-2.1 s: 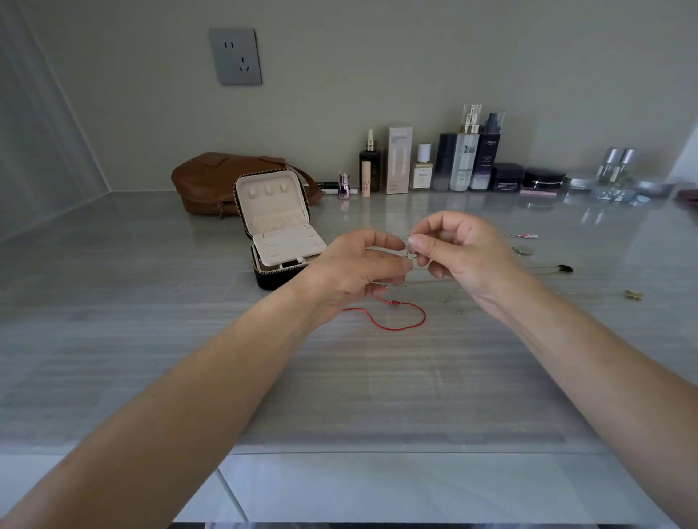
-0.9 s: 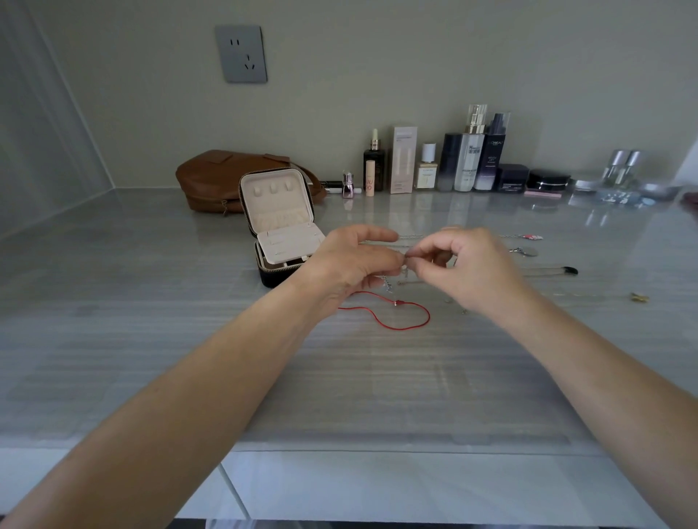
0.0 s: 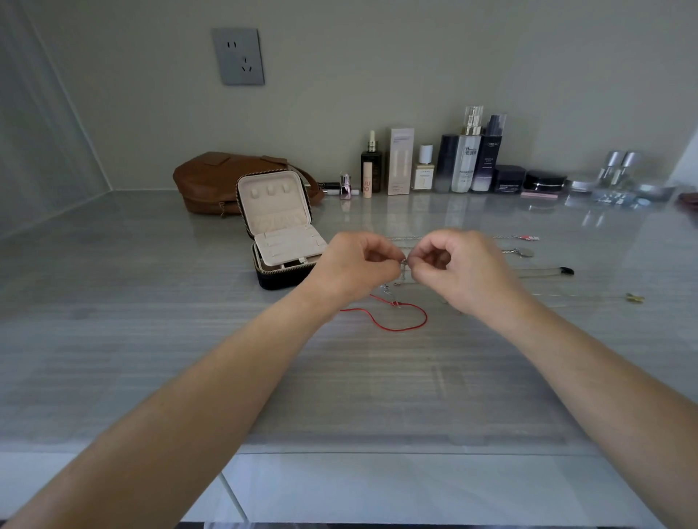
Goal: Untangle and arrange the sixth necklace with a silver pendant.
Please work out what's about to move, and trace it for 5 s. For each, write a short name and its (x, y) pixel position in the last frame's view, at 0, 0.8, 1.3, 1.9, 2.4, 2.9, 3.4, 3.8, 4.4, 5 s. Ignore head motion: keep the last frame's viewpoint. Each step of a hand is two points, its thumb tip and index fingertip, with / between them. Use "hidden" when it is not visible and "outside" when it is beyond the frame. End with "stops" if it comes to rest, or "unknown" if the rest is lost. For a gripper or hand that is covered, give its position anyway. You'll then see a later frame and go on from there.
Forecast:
thin silver pendant necklace: (404, 269) (407, 251) (409, 251) (411, 274) (413, 270) (390, 262) (414, 260) (411, 263) (401, 263) (396, 267)
left hand: (398, 266)/(406, 261) (397, 251)/(394, 254) (371, 223)/(366, 223) (413, 259)/(414, 262) (412, 261)/(409, 261) (393, 244)/(383, 242) (418, 270)/(421, 265) (409, 276)/(418, 265) (396, 252)/(397, 236) (391, 233)/(394, 219)
right hand: (405, 262)/(408, 268) (427, 245)/(426, 244) (436, 241)/(440, 241) (415, 265)/(413, 265) (427, 266)/(438, 254) (418, 253)/(416, 259) (423, 236)/(422, 245) (431, 237)/(427, 245) (430, 239)/(428, 247) (387, 267)/(392, 264)

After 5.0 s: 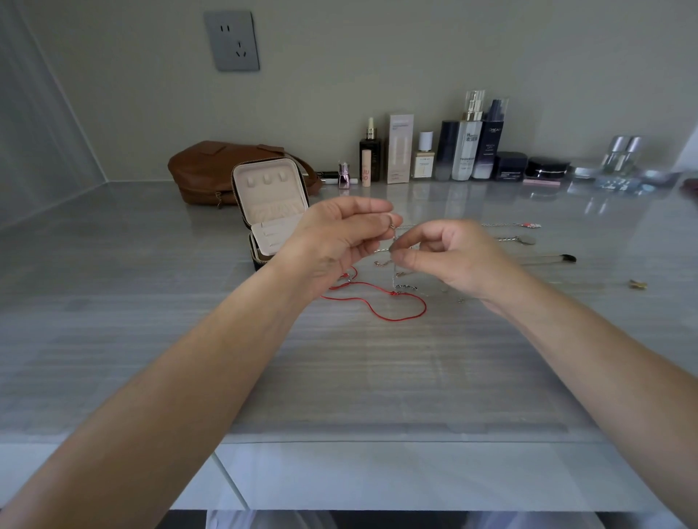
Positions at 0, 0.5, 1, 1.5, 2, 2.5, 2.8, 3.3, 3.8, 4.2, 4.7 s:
thin silver pendant necklace: (394, 255) (409, 255) (406, 256) (405, 248) (399, 246) (405, 250) (405, 259) (408, 260) (408, 254) (415, 258) (419, 260)
left hand: (388, 220)/(392, 206) (393, 238)/(397, 224) (402, 248)/(403, 247) (385, 240)/(390, 234) (369, 231)/(384, 221) (402, 236)/(398, 237) (407, 245)/(402, 243) (397, 245)/(402, 247) (397, 245)/(400, 242) (403, 252)/(404, 255) (416, 243)/(421, 254)
right hand: (386, 255)/(390, 252) (403, 238)/(403, 241) (407, 250)/(407, 249) (413, 259)/(411, 256) (413, 229)/(412, 240) (412, 235)/(411, 240) (411, 254)/(409, 252) (413, 246)/(415, 249) (422, 245)/(423, 250) (427, 257)/(431, 265) (453, 249)/(435, 253)

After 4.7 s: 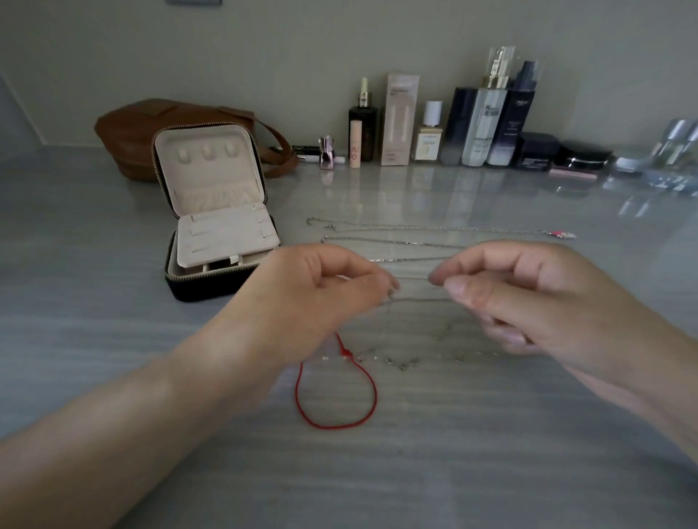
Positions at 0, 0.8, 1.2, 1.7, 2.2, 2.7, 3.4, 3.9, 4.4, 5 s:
thin silver pendant necklace: (398, 303) (376, 318) (386, 383) (374, 389) hidden hidden hidden hidden outside outside
left hand: (396, 273)/(402, 291) (367, 253)/(381, 272) (374, 256)/(387, 254) (368, 266)/(392, 262) (352, 250)/(369, 261) (431, 45)/(477, 99) (481, 224)/(497, 264) (488, 322)/(497, 357) (471, 390)/(471, 419) (436, 372)/(431, 380)
right hand: (455, 296)/(425, 292) (461, 292)/(455, 299) (408, 333)/(397, 336) (395, 361)/(399, 370) (412, 211)/(419, 217) (437, 45)/(424, 44) outside outside outside outside

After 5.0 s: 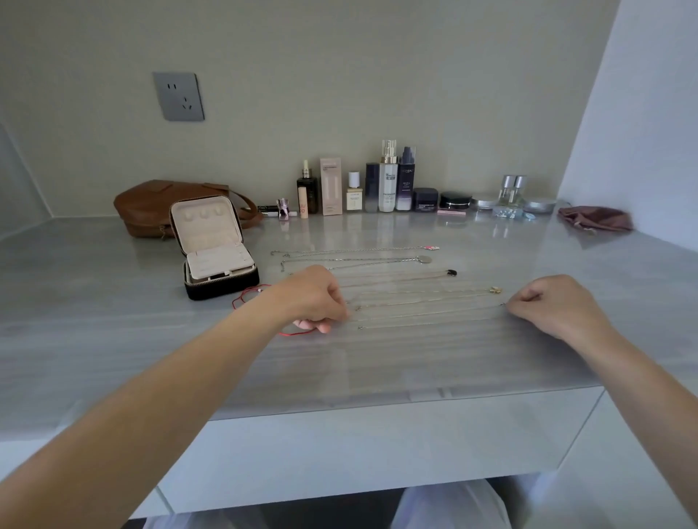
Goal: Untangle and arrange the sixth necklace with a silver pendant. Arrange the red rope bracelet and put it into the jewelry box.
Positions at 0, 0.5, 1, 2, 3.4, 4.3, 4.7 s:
thin silver pendant necklace: (431, 319) (374, 313) stops
red rope bracelet: (251, 301) (251, 301) (251, 301) (241, 293) (355, 340) (332, 268) (284, 257)
left hand: (344, 315)/(340, 318) (279, 275)/(270, 283) (248, 270)/(244, 279) (269, 226)/(282, 250) (292, 316)/(291, 319) (327, 236)/(356, 271) (298, 252)/(311, 273)
right hand: (506, 306)/(508, 309) (413, 291)/(414, 296) (274, 278)/(273, 283) (283, 233)/(275, 228) (441, 322)/(441, 317) (352, 264)/(344, 252) (326, 216)/(322, 204)

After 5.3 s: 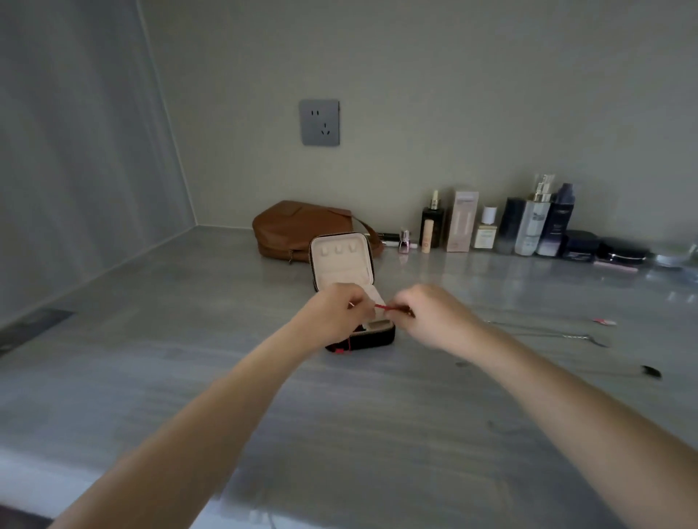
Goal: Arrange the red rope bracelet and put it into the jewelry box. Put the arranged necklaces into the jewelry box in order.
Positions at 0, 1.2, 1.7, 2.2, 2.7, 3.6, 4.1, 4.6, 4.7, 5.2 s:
thin silver pendant necklace: (523, 433) (523, 433) (523, 433) (523, 433) (523, 433) (523, 433) (523, 433) (523, 433) (523, 433) (636, 458)
red rope bracelet: (377, 309) (344, 299) (320, 294) (321, 295) (319, 286) (325, 289) (334, 292) stops
left hand: (369, 301)/(370, 318) (349, 296)/(348, 303) (318, 264)/(317, 273) (325, 270)/(316, 275) (309, 255)/(305, 253) (331, 278)/(322, 260) (369, 285)/(304, 257) (576, 389)/(564, 377) (588, 410)/(579, 403) (613, 440)/(594, 432)
right hand: (385, 309)/(387, 315) (356, 293)/(354, 300) (320, 256)/(325, 259) (317, 254)/(331, 259) (319, 257)/(333, 261) (341, 301)/(350, 303) (521, 344)/(521, 337) (631, 442)/(637, 418) (644, 462)/(651, 435) (624, 454)/(610, 421)

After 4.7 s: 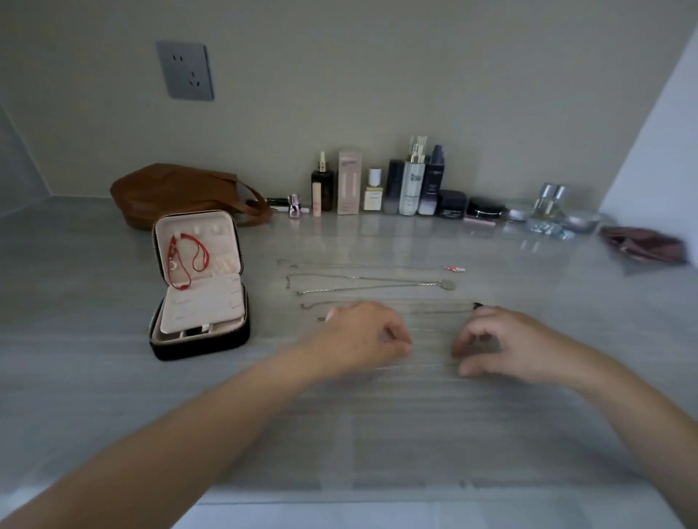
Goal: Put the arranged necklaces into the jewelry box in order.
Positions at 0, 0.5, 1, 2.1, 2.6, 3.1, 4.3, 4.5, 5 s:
thin silver pendant necklace: (420, 368) (430, 380) (407, 333) (212, 260) (200, 237) (194, 234) (197, 253) stops
left hand: (414, 344)/(411, 340) (431, 366)/(423, 362) (417, 298)/(416, 303) (204, 239)/(201, 243) (184, 234)/(185, 240) (182, 232)/(172, 244) (242, 256)/(223, 237) (306, 270)/(297, 255) (380, 332)/(369, 323)
right hand: (450, 380)/(455, 357) (434, 376)/(431, 351) (403, 301)/(410, 300) (195, 249)/(185, 228) (190, 225)/(196, 229) (191, 214)/(205, 221) (408, 337)/(410, 324) (429, 361)/(431, 331) (431, 339)/(430, 319)

